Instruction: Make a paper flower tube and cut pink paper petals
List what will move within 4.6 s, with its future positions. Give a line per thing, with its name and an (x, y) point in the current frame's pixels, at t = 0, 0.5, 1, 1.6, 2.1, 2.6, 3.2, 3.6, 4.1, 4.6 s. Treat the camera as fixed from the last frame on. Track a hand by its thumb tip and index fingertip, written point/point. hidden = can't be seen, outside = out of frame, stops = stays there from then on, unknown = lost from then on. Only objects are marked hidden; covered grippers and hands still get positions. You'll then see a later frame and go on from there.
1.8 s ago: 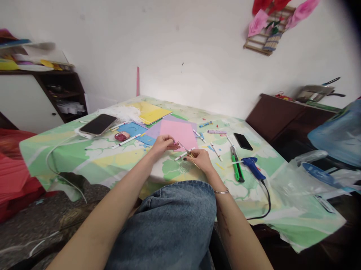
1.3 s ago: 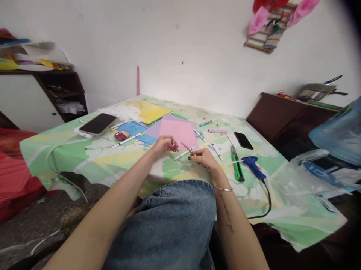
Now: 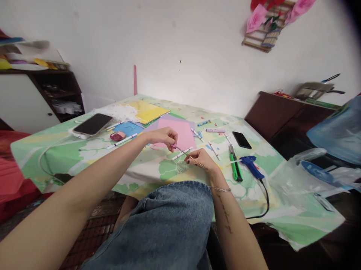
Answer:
small gold-handled scissors: (186, 154) (185, 154) (185, 155) (185, 155) (185, 155) (185, 155) (194, 146) (192, 147) (192, 147) (195, 146)
small pink paper piece: (175, 145) (175, 146) (175, 146) (175, 147) (175, 146) (175, 147) (179, 146) (186, 150) stops
left hand: (173, 146)/(177, 147) (173, 146)/(177, 147) (173, 147)/(176, 146) (172, 147)/(176, 148) (172, 147)/(176, 148) (172, 147)/(176, 148) (180, 146)/(178, 145) (185, 152)/(185, 151) stops
right hand: (186, 161)/(186, 163) (185, 162)/(185, 163) (185, 163)/(185, 163) (185, 163)/(185, 164) (186, 164)/(185, 164) (186, 164)/(184, 163) (189, 150)/(189, 150) (188, 153)/(187, 151) (189, 153)/(188, 152) (191, 150)/(190, 150)

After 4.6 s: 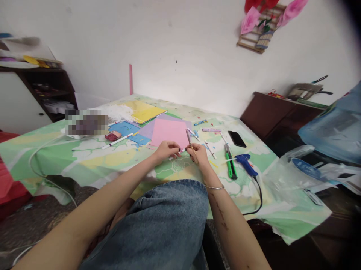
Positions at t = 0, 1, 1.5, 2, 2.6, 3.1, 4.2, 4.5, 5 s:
small gold-handled scissors: (191, 145) (188, 146) (187, 146) (187, 147) (185, 151) stops
small pink paper piece: (183, 150) (181, 149) (181, 149) (181, 150) (173, 139) stops
left hand: (181, 151)/(181, 150) (180, 151)/(181, 150) (181, 150)/(181, 149) (181, 150)/(181, 150) (172, 137)/(171, 138) stops
right hand: (187, 149)/(186, 149) (184, 152)/(183, 151) (183, 152)/(183, 152) (183, 152)/(183, 152) (181, 155)/(185, 159) (180, 156)/(185, 161) stops

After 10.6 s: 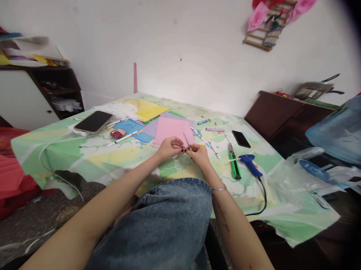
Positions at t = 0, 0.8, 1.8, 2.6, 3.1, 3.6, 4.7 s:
left hand: (182, 152)/(183, 145) (186, 147)/(184, 147) (180, 142)/(180, 140) stops

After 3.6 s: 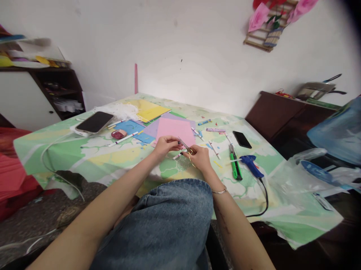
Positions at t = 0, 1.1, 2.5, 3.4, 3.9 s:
left hand: (181, 143)/(180, 141) (181, 142)/(179, 140) (180, 142)/(178, 140) (185, 150)/(185, 148) (184, 150)/(184, 147)

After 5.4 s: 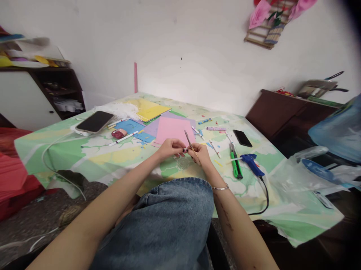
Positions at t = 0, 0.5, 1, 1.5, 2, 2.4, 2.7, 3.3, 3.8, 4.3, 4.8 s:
small pink paper piece: (186, 149) (186, 149) (186, 149) (186, 149) (184, 145) (182, 141) (182, 142) (182, 142) (183, 142) (182, 142) (186, 146)
left hand: (186, 151)/(186, 149) (185, 152)/(186, 151) (185, 152)/(185, 151) (186, 152)/(185, 151) (183, 144)/(182, 143) (181, 140)/(180, 138) (182, 140)/(181, 138) (182, 139)/(181, 139) (182, 140)/(181, 139) (182, 141)/(180, 140) (186, 148)/(185, 147)

